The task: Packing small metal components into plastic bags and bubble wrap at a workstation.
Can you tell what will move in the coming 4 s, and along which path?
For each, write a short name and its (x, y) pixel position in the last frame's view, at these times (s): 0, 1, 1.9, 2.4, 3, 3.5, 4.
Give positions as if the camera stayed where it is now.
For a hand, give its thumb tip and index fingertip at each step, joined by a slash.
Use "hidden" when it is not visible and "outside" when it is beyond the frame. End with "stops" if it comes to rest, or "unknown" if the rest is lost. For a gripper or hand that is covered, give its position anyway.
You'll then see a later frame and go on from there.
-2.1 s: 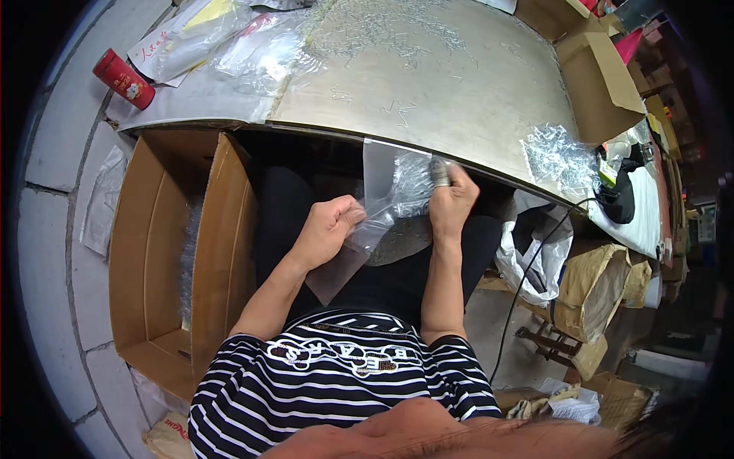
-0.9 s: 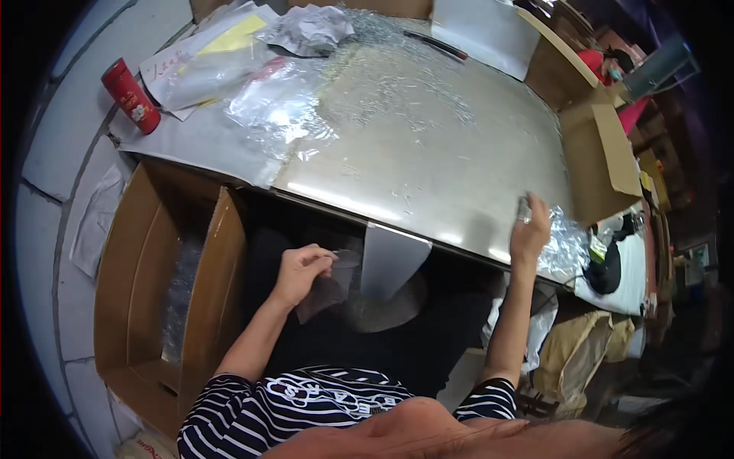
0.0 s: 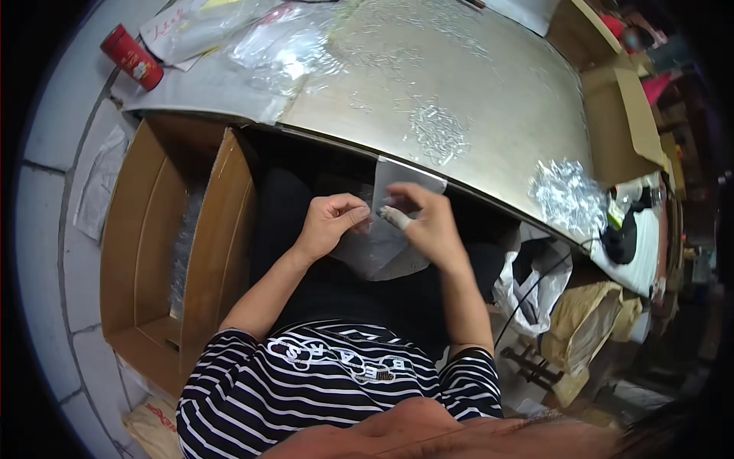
clear plastic bag for metal pins: (369, 242) (376, 237) (382, 255) (372, 268) (369, 273) (386, 226) (519, 189)
clear plastic bag for metal pins: hidden hidden hidden hidden hidden (367, 271) (351, 265)
batch of small metal pins: (437, 131) (427, 129) (385, 250) hidden hidden hidden hidden
left hand: (364, 210)/(368, 213) (376, 213)/(382, 210) (356, 208)/(396, 232) (377, 266)/(387, 246) (375, 253)/(383, 248) (374, 258)/(376, 254) (356, 256)/(353, 258)
right hand: (396, 202)/(396, 186) (434, 150)/(438, 124) (424, 230)/(418, 202) (389, 256)/(380, 246) (384, 243)/(386, 232) (405, 207)/(409, 204) (507, 181)/(508, 180)

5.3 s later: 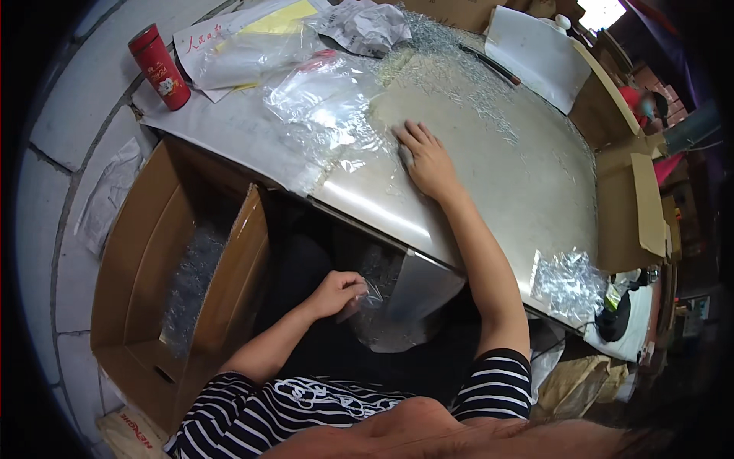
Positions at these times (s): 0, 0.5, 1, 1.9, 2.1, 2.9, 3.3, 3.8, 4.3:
clear plastic bag for metal pins: (364, 298) (383, 331) (359, 355) (379, 313) (386, 317) (385, 342) (386, 346) (450, 311) (545, 269)
batch of small metal pins: (417, 143) (453, 220) (453, 220) (453, 220) (435, 228) hidden hidden hidden hidden
left hand: (364, 288)/(366, 292) (393, 309)/(394, 305) (375, 343)/(374, 339) (393, 289)/(390, 274) (377, 276)/(397, 289) (387, 339)/(397, 321) (386, 331)/(393, 329) (356, 286)/(383, 287) (359, 284)/(378, 285)
right hand: (408, 150)/(399, 128) (401, 314)/(402, 300) (385, 350)/(387, 346) (484, 232)/(495, 211) (426, 218)/(430, 190) (402, 337)/(395, 319) (400, 332)/(398, 317) (464, 295)/(465, 292) (539, 274)/(552, 248)

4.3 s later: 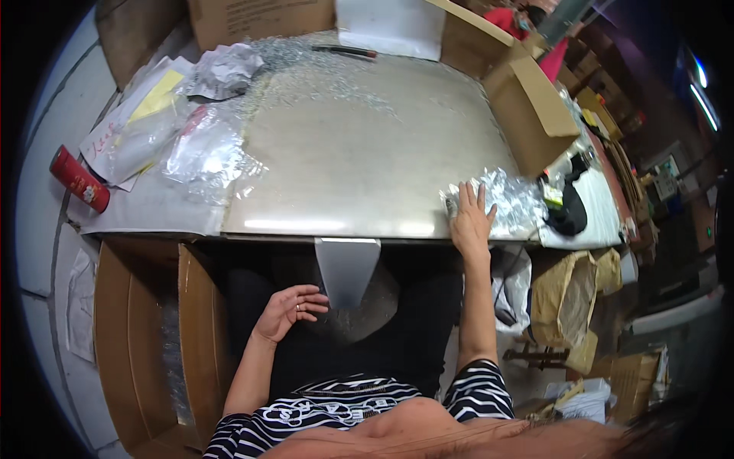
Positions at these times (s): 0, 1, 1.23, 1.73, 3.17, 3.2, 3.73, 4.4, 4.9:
clear plastic bag for metal pins: hidden (236, 178) (271, 204) (336, 312) (335, 305) (336, 307) (344, 309) (349, 326) (351, 318)
batch of small metal pins: hidden (330, 144) (356, 177) (360, 219) (360, 219) (360, 219) (337, 322) hidden hidden
left hand: (295, 293)/(315, 287) (270, 211)/(250, 184) (298, 242)/(288, 219) (328, 279)/(328, 276) (337, 291)/(331, 287) (335, 288)/(336, 287) (312, 283)/(346, 296) (352, 324)/(355, 318) (335, 296)/(354, 290)
right hand: (460, 211)/(461, 182) (343, 148)/(348, 122) (357, 173)/(365, 147) (337, 288)/(340, 282) (381, 215)/(369, 201) (377, 210)/(367, 193) (378, 276)/(367, 262) (360, 303)/(351, 294) (351, 297)/(357, 295)

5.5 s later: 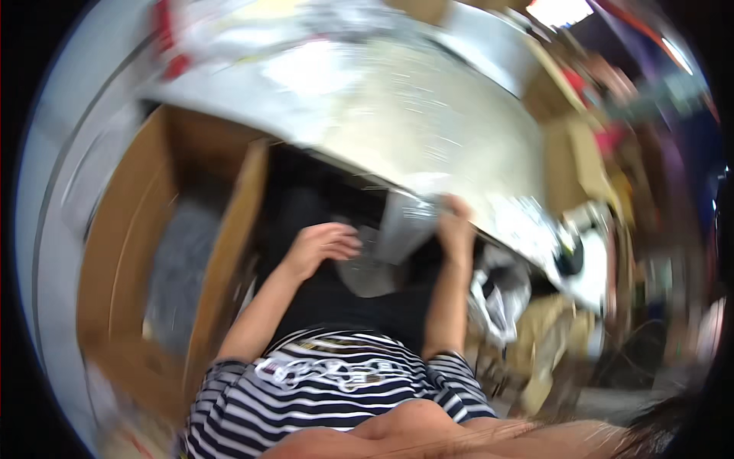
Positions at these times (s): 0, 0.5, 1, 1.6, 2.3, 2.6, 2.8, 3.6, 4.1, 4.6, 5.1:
clear plastic bag for metal pins: (422, 209) (499, 223) (496, 218) (503, 225) hidden hidden hidden hidden hidden hidden hidden
stack of filled plastic bags: hidden (543, 235) (543, 235) (536, 235) (528, 231) (524, 226) (521, 225) (523, 219) (523, 210) (527, 213) (524, 216)
left hand: (339, 234)/(352, 234) (466, 226)/(469, 213) (486, 226)/(493, 196) (503, 229)/(502, 204) (509, 232)/(503, 204) (509, 229)/(502, 201) (509, 228)/(501, 200) (513, 223)/(505, 198) (502, 228)/(502, 198) (494, 226)/(501, 199) (495, 176)/(493, 168)
right hand: (446, 211)/(446, 198) (504, 225)/(504, 227) (547, 266)/(546, 269) (534, 243)/(533, 247) (526, 230)/(529, 230) (518, 222)/(518, 223) (517, 220)/(517, 219) (514, 200)/(516, 204) (509, 208)/(516, 204) (510, 216)/(531, 206) (501, 221)/(519, 208)

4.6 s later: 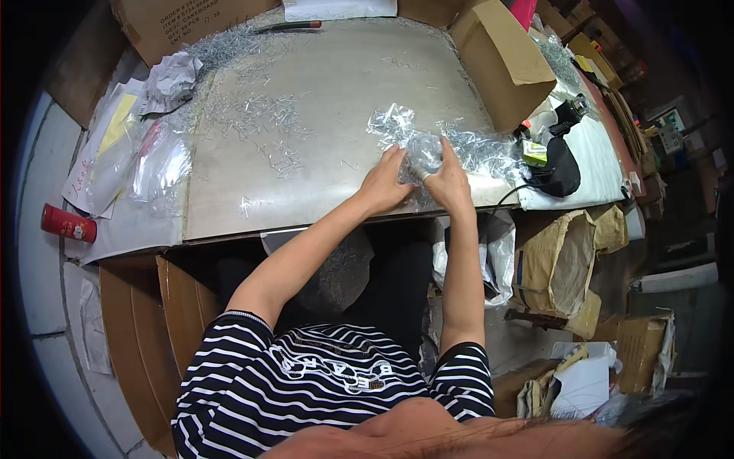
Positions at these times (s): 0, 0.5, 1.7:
stack of filled plastic bags: (421, 158) (416, 166) (408, 172)
small clear bag of metal pins: (390, 123) (395, 125) (373, 128)
left hand: (408, 184)/(401, 149) (381, 128)/(377, 118) (373, 103)/(374, 103)
right hand: (415, 166)/(442, 136) (411, 176)/(425, 149) (408, 185)/(417, 160)

